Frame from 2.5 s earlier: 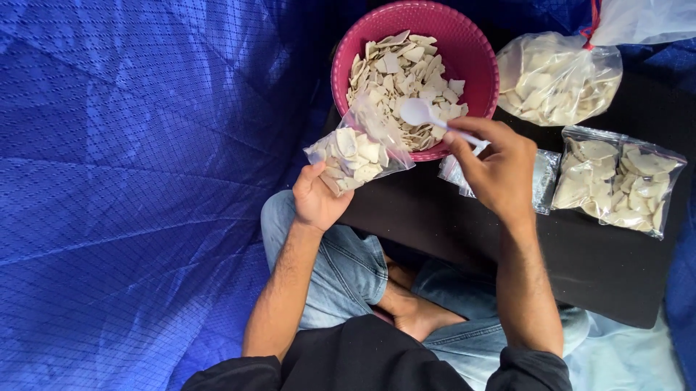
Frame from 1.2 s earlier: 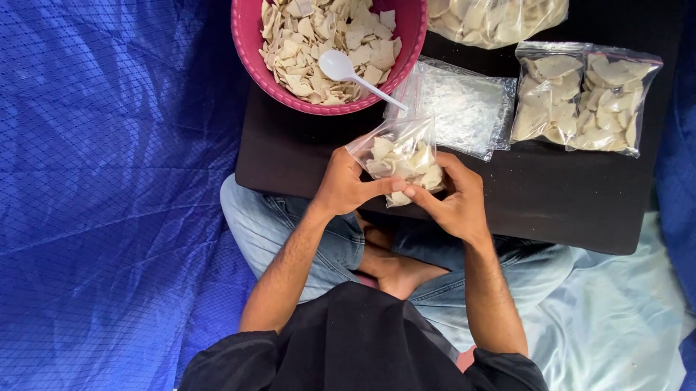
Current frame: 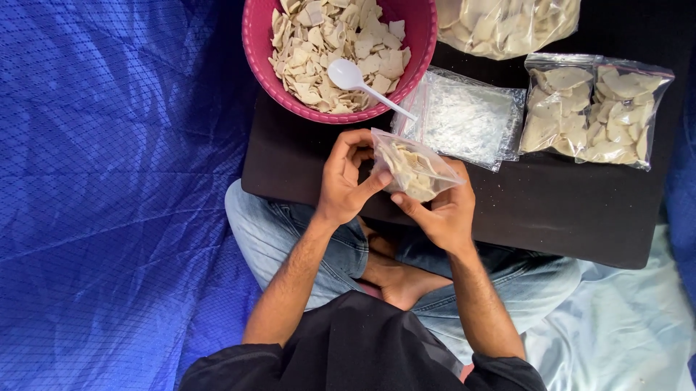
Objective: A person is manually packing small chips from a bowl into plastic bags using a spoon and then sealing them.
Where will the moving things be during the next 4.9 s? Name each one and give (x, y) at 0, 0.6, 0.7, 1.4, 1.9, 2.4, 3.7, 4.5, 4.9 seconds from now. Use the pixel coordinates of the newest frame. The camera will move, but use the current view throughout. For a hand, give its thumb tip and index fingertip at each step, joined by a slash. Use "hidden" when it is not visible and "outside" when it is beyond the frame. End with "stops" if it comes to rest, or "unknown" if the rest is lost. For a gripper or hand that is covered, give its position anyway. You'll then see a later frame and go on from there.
clear zip bag of chips: (414, 169) (382, 146) (383, 154) (391, 164) (397, 165) (402, 163) (408, 168) (411, 178) (408, 172)
left hand: (394, 174)/(380, 138) (389, 174)/(382, 138) (390, 178)/(389, 147) (385, 174)/(369, 135) (380, 166)/(371, 134) (404, 201)/(399, 155) (396, 166)/(388, 148) (392, 175)/(379, 165) (406, 196)/(399, 150)
right hand: (390, 196)/(423, 166) (396, 193)/(407, 171) (412, 186)/(431, 162) (397, 193)/(420, 166) (399, 193)/(420, 167) (421, 188)/(428, 164) (447, 180)/(433, 167) (423, 185)/(432, 173) (431, 183)/(433, 171)

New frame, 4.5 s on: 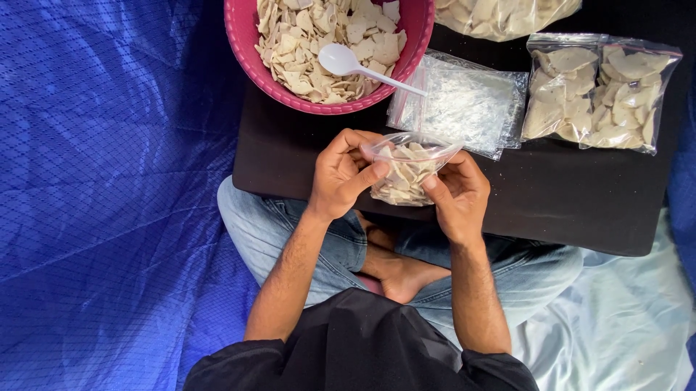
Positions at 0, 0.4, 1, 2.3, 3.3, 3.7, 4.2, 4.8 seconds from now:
left hand: (388, 166)/(374, 157) (403, 188)/(395, 141) (403, 181)/(390, 133) (381, 167)/(375, 154) (389, 179)/(373, 153) (383, 171)/(369, 164) (389, 177)/(376, 165) (375, 159)/(377, 135)
right hand: (421, 175)/(430, 164) (429, 173)/(430, 162) (418, 175)/(434, 156) (414, 184)/(429, 160) (402, 188)/(422, 165) (400, 190)/(419, 162) (401, 187)/(419, 165) (405, 187)/(421, 163)

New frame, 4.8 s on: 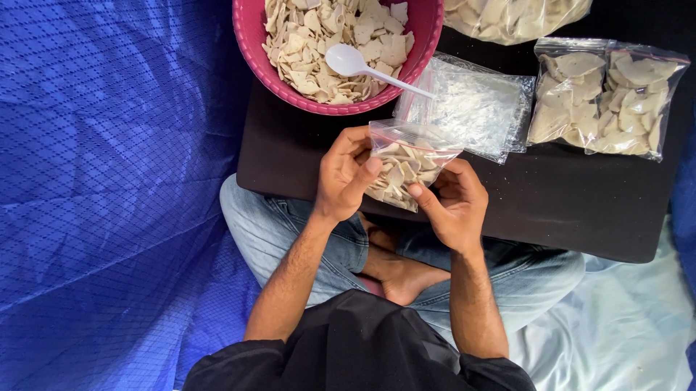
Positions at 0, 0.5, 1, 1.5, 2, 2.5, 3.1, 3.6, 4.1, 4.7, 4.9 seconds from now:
clear zip bag of chips: (408, 165) (400, 154) (398, 163) (404, 150) (403, 159) (375, 140) (396, 147) (414, 144) (431, 160) stops
left hand: (382, 159)/(384, 135) (394, 161)/(394, 144) (408, 191)/(401, 141) (400, 194)/(384, 125) (406, 181)/(394, 143) (388, 175)/(376, 132) (394, 173)/(386, 143) (414, 203)/(405, 146) (402, 196)/(400, 155) (402, 191)/(398, 148) (403, 193)/(399, 149)
right hand: (410, 187)/(427, 164) (416, 183)/(433, 149) (407, 194)/(431, 162) (408, 195)/(425, 161) (412, 193)/(431, 162) (414, 204)/(415, 182) (401, 200)/(415, 163) (415, 189)/(421, 169) (419, 197)/(435, 167) (439, 190)/(462, 161) (438, 191)/(463, 161)

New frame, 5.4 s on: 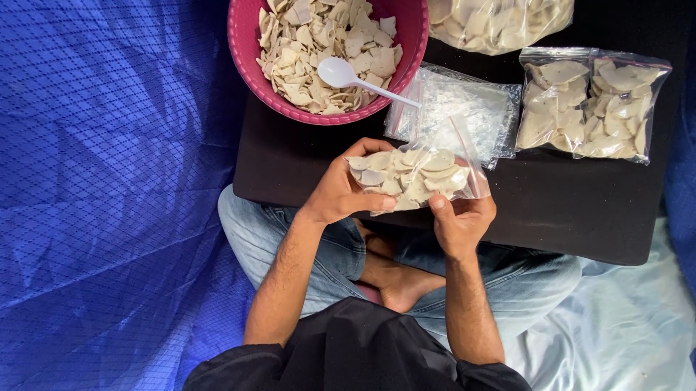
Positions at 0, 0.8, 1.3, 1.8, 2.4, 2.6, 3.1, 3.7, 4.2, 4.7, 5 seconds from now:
clear zip bag of chips: (418, 176) (425, 174) (389, 162) (397, 181) (401, 187) (401, 189) (401, 190) (395, 194) (390, 198) stops
left hand: (397, 206)/(394, 161) (400, 218)/(403, 156) (387, 191)/(377, 149) (369, 166)/(383, 154) (377, 162)/(379, 156) (377, 163)/(379, 159) (374, 161)/(376, 158) (375, 169)/(378, 163) (376, 171)/(374, 168) stops
right hand: (427, 203)/(455, 169) (435, 183)/(457, 158) (410, 171)/(418, 162) (407, 164)/(418, 141) (408, 154)/(413, 146) (409, 152)/(412, 148) (408, 148)/(411, 148) (406, 153)/(407, 153) (399, 159)/(400, 159) (391, 168)/(396, 166) (394, 166)/(396, 166)

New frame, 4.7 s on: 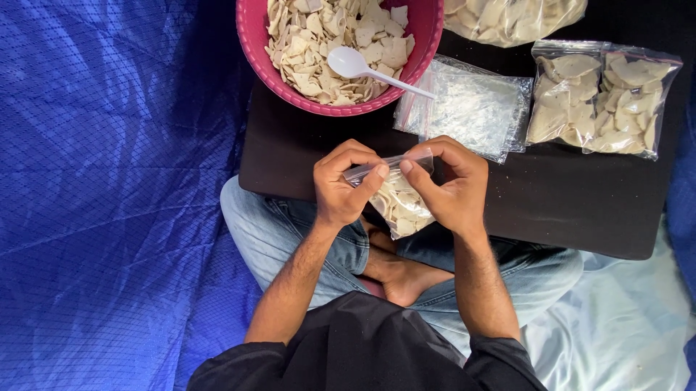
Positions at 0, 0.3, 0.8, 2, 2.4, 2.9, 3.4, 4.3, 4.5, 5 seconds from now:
clear zip bag of chips: (398, 194) (399, 195) (403, 188) (416, 193) (406, 193) (405, 202) (464, 182) (681, 111) (690, 114) (674, 115)
left hand: (387, 165)/(385, 168) (391, 167)/(388, 166) (387, 159)/(385, 146) (416, 202)/(405, 162) (420, 218)/(406, 156) (404, 209)/(402, 177) (441, 212)/(434, 174) (660, 137)/(650, 38) (665, 140)/(692, 74) (647, 139)/(662, 86)
right hand: (403, 163)/(408, 162) (407, 161)/(408, 161) (411, 198)/(429, 150) (434, 234)/(424, 168) (409, 228)/(411, 193) (424, 207)/(417, 184) (467, 201)/(506, 140) outside outside (692, 125)/outside

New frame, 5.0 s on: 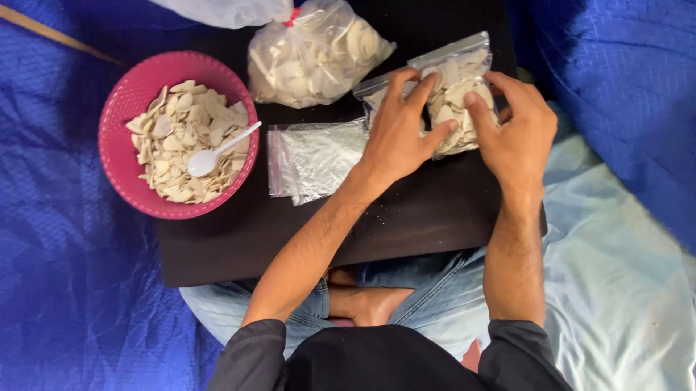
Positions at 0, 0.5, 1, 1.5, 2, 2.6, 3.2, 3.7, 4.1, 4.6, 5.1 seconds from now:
clear zip bag of chips: (457, 96) (409, 103) stops
empty clear zip bag: hidden hidden hidden hidden (260, 186) (252, 258) (250, 253) (223, 270) (213, 265) (226, 272) (210, 271)
left hand: (452, 124)/(433, 76) (315, 218)/(302, 189) (277, 230)/(251, 194) (272, 230)/(262, 211) (270, 231)/(258, 211) (208, 288)/(177, 245) (182, 283)/(133, 257) (234, 308)/(213, 307) (215, 305)/(209, 304) (209, 303)/(204, 298) (197, 294)/(185, 294)
right hand: (471, 100)/(490, 77) (362, 168)/(362, 149) (272, 222)/(266, 199) (268, 217)/(271, 199) (282, 202)/(276, 198) (302, 246)/(297, 235) (283, 260)/(286, 252) (240, 292)/(247, 282) (235, 297)/(237, 291) (220, 299)/(226, 300) (204, 296)/(213, 307)

